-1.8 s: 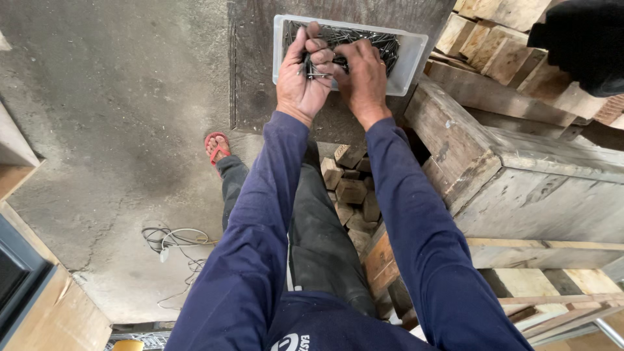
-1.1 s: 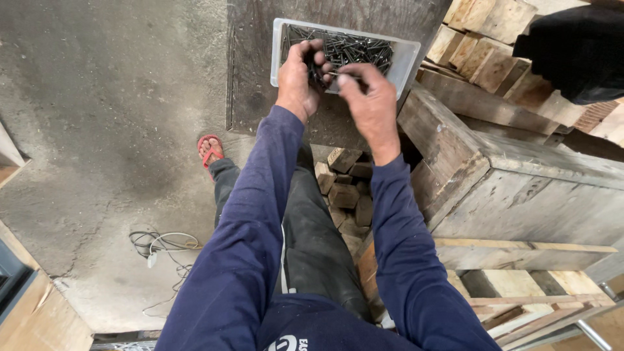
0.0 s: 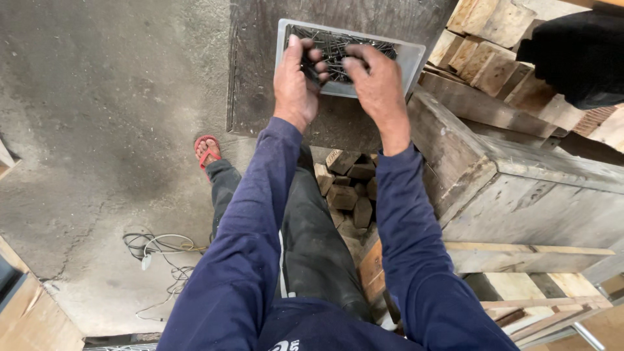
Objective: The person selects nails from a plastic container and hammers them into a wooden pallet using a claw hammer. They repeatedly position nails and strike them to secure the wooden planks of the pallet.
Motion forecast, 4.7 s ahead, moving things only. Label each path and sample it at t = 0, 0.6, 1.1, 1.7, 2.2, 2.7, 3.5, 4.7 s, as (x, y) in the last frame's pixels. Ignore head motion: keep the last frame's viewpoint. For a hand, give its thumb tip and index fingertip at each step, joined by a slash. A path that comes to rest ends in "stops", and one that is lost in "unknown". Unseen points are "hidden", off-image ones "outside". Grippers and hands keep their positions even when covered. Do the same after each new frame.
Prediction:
bunch of nails: (310, 66) (300, 74) (326, 55) (313, 39) (328, 43) (305, 43) outside (385, 229)
left hand: (290, 39)/(309, 45) (280, 36)/(301, 47) (313, 20)/(324, 37) (306, 2)/(321, 14) (319, 2)/(334, 23) (299, 2)/(316, 6) outside (382, 239)/(375, 232)
right hand: (344, 64)/(344, 52) (329, 47)/(332, 40) (354, 56)/(353, 57) (344, 45)/(352, 35) (354, 48)/(351, 44) (347, 22)/(353, 20) outside (351, 246)/(366, 251)

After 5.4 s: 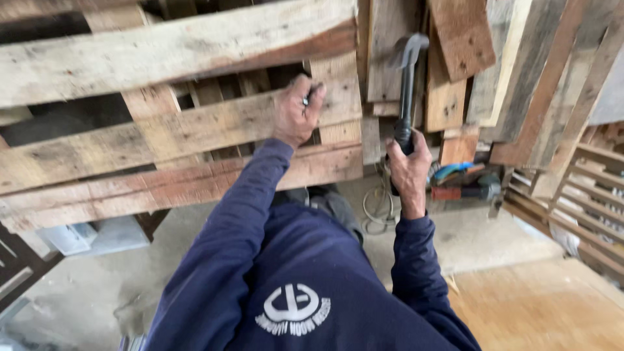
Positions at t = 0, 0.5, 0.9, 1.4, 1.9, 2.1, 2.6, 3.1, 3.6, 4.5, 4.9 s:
bunch of nails: (306, 98) (300, 99) (279, 80) (269, 57) hidden hidden hidden hidden hidden outside outside
claw hammer with black grip: (406, 105) (358, 139) (358, 133) (293, 154) (299, 150) (299, 150) (299, 150) (299, 150) (299, 150) (301, 150) (342, 127)
tan plank with yellow and grey stains: (175, 135) (175, 135) (175, 135) (175, 135) (175, 132) (177, 128) (177, 125) (171, 123) (152, 116) stops
whitish plank with reddish-brown edge: (161, 54) (161, 54) (161, 54) (161, 54) (161, 54) (161, 54) (161, 54) (161, 54) (155, 59) (142, 39) (142, 39)
left hand: (323, 84)/(314, 88) (317, 88)/(311, 92) (293, 68)/(294, 78) (288, 46)/(283, 51) (318, 79)/(311, 72) (317, 77)/(313, 69) (315, 71)/(308, 69) (311, 65)/(305, 65) outside outside outside
right hand: (392, 142)/(402, 132) (351, 170)/(352, 165) (355, 175)/(364, 170) (320, 157)/(328, 133) (338, 93)/(343, 85) (338, 92)/(344, 84) (340, 95)/(344, 89) (341, 86)/(344, 82) (339, 33)/(340, 35) (317, 165)/(321, 143) (349, 160)/(354, 153)

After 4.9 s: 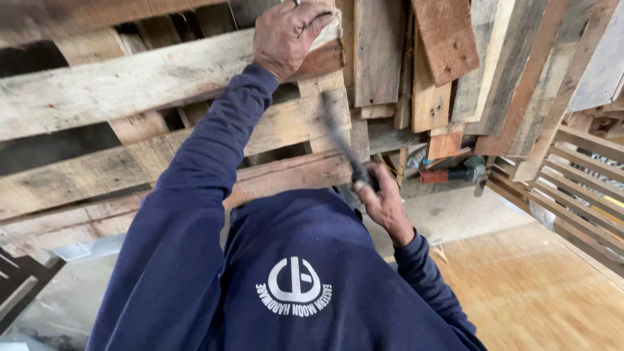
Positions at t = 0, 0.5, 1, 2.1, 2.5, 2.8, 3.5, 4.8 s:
bunch of nails: (280, 26) (289, 19) (298, 13) outside outside (280, 6) (323, 52) (274, 28)
claw hammer with black grip: (347, 151) (357, 92) (489, 130) (365, 83) (367, 88) (400, 105) (400, 103) (361, 111)
left hand: (329, 22)/(324, 14) (328, 33)/(329, 25) (304, 4)/outside outside outside (306, 3)/outside (334, 49)/(332, 40) (291, 17)/(287, 12)
right hand: (355, 181)/(359, 173) (352, 134)/(356, 133) (400, 156)/(397, 133) (371, 119)/(368, 113) (365, 117)/(373, 114) (370, 140)/(371, 139) (382, 146)/(381, 147) (374, 141)/(377, 149)

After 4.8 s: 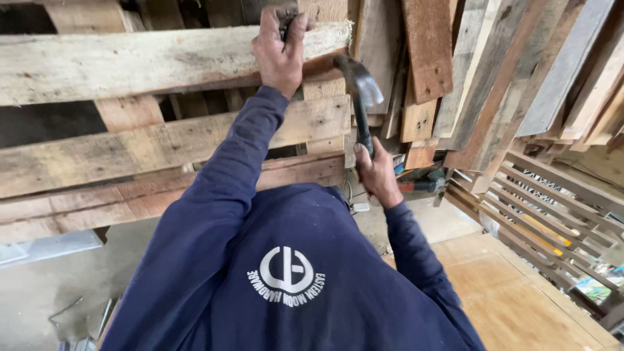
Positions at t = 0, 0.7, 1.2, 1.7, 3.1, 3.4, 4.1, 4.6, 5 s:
bunch of nails: (285, 25) hidden hidden hidden (277, 141) (174, 120) (203, 114) (224, 110) (289, 114)
claw hammer with black grip: (361, 117) (388, 72) (386, 87) stops
tan plank with yellow and grey stains: (156, 146) (182, 134) (190, 143) (195, 145) (178, 146) (148, 133) (114, 133) (133, 129) (144, 137)
left hand: (303, 18)/(299, 12) (295, 100)/(289, 88) (286, 104)/(280, 101) (304, 98)/(300, 97) (279, 114)/(281, 108) (188, 107)/(186, 105) (222, 98)/(215, 96) (242, 102)/(237, 99) (308, 109)/(305, 105)
right hand: (366, 147)/(367, 155) (378, 99)/(388, 89) (349, 122)/(351, 108) (349, 118)/(350, 106) (352, 118)/(350, 106) (358, 118)/(355, 107) (341, 121)/(339, 114) (333, 122)/(332, 112) (334, 119)/(335, 108)

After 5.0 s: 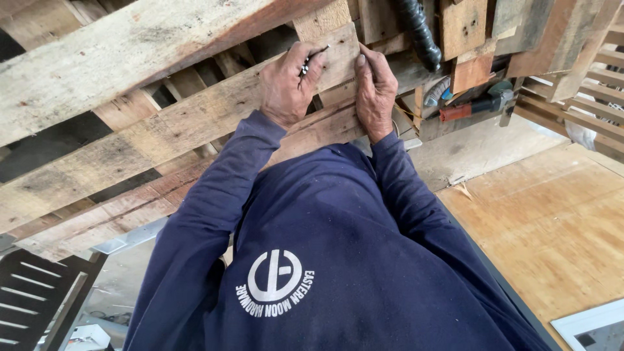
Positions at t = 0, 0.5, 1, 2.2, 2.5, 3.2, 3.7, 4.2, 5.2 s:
bunch of nails: (304, 68) (330, 60) (325, 48) (317, 41) (306, 45) (296, 43) (331, 80) (346, 98) (319, 45)
claw hammer with black grip: (409, 14) (409, 14) (417, 80) (397, 107) outside (397, 99) (404, 92) (408, 94) (512, 138)
tan plank with yellow and grey stains: (166, 135) (185, 136) stops
left hand: (325, 55)/(321, 51) (351, 46)/(346, 37) (347, 39)/(344, 32) (324, 37)/(323, 16) (315, 37)/(314, 20) (309, 29)/(303, 31) (325, 48)/(333, 52) (345, 70)/(348, 71) (331, 37)/(330, 35)
right hand: (361, 59)/(359, 45) (401, 42)/(423, 8) (405, 134)/(405, 127) (410, 144)/(409, 144) (550, 193)/(526, 161) (407, 132)/(403, 138) (411, 132)/(407, 134) (414, 130)/(414, 134) (464, 176)/(448, 160)

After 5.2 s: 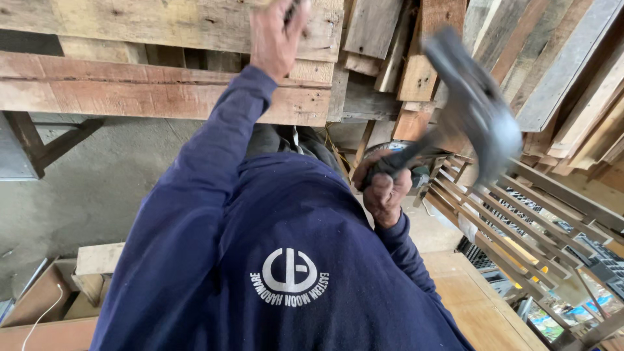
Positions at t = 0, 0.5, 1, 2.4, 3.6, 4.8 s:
bunch of nails: (292, 12) hidden hidden hidden outside outside
claw hammer with black grip: (424, 144) (522, 228) (525, 229) (280, 15) (280, 15) (285, 40)
left hand: (305, 9)/(305, 10) outside outside outside outside outside
right hand: (377, 174)/(368, 161) (408, 186)/(391, 164) (415, 177)/(396, 155) outside outside (312, 78)/(327, 63)

